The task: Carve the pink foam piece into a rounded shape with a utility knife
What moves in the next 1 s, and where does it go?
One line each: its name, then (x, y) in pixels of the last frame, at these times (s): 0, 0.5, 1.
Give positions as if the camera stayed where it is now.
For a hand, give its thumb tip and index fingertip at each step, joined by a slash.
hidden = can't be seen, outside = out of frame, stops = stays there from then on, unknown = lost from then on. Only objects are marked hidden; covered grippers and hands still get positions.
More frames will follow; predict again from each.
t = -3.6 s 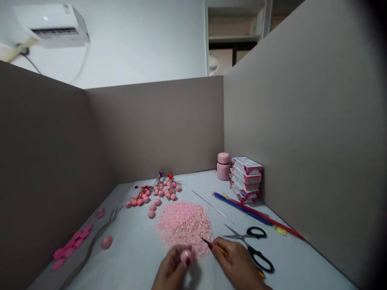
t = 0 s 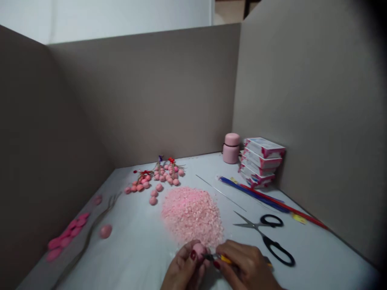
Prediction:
yellow utility knife: (228, 259) (226, 253) (225, 247)
left hand: (199, 252)/(198, 243) (183, 240)/(198, 254) (191, 247)/(199, 261)

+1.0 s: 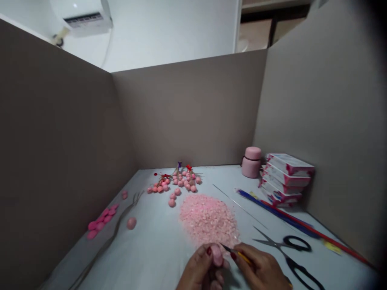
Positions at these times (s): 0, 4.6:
pink foam ball: (216, 255) (224, 261)
yellow utility knife: (245, 259) (252, 262)
left hand: (213, 249)/(219, 265) (227, 262)/(227, 257)

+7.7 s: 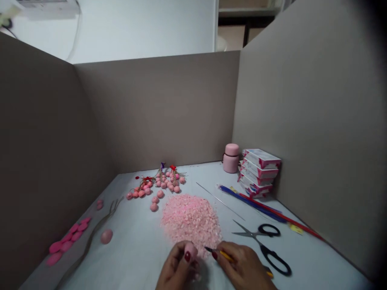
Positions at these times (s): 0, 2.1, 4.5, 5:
pink foam ball: hidden (205, 263) (198, 258) hidden
yellow utility knife: (229, 258) (228, 272) (228, 268) (226, 265)
right hand: (215, 250)/(222, 269) (214, 271)/(218, 286) (214, 264)/(217, 279) (215, 262)/(219, 278)

